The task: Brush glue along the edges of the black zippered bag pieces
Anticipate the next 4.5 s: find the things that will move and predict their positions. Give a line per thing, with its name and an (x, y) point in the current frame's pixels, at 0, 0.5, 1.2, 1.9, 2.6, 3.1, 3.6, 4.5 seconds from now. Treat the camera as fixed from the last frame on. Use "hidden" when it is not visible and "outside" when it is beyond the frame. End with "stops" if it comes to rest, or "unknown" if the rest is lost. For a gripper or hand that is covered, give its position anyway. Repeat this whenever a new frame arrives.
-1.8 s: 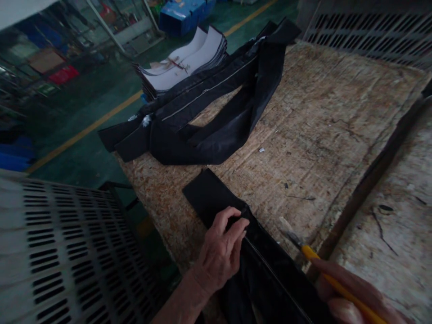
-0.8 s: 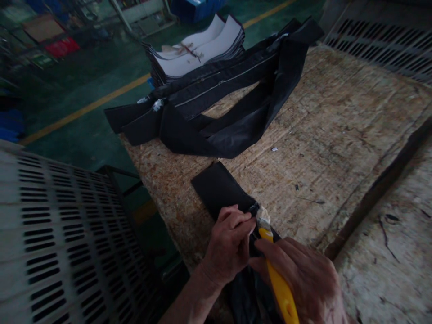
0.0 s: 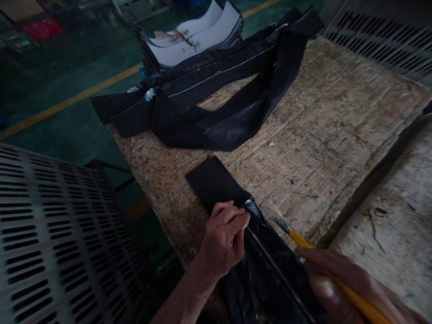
yellow-handled glue brush: (301, 253) (312, 250) (297, 222) (301, 230) (269, 237) (309, 198) (298, 169) (294, 206)
black zippered bag piece: (260, 254) (258, 246) (256, 240) (255, 239) (252, 245) (260, 246) (260, 247) (262, 250)

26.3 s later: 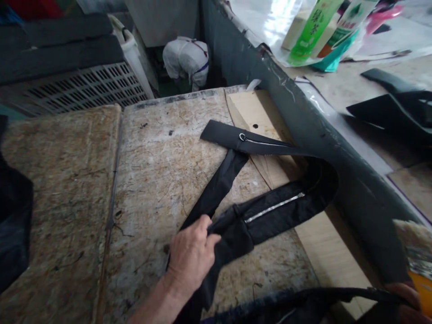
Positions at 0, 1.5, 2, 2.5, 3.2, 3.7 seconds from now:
yellow-handled glue brush: hidden (338, 209) (357, 236) (387, 238) (335, 234) (324, 229)
black zippered bag piece with metal ring: (260, 214) (239, 181) stops
black zippered bag piece: hidden (263, 275) (277, 292) (236, 265) (217, 283) (226, 280)

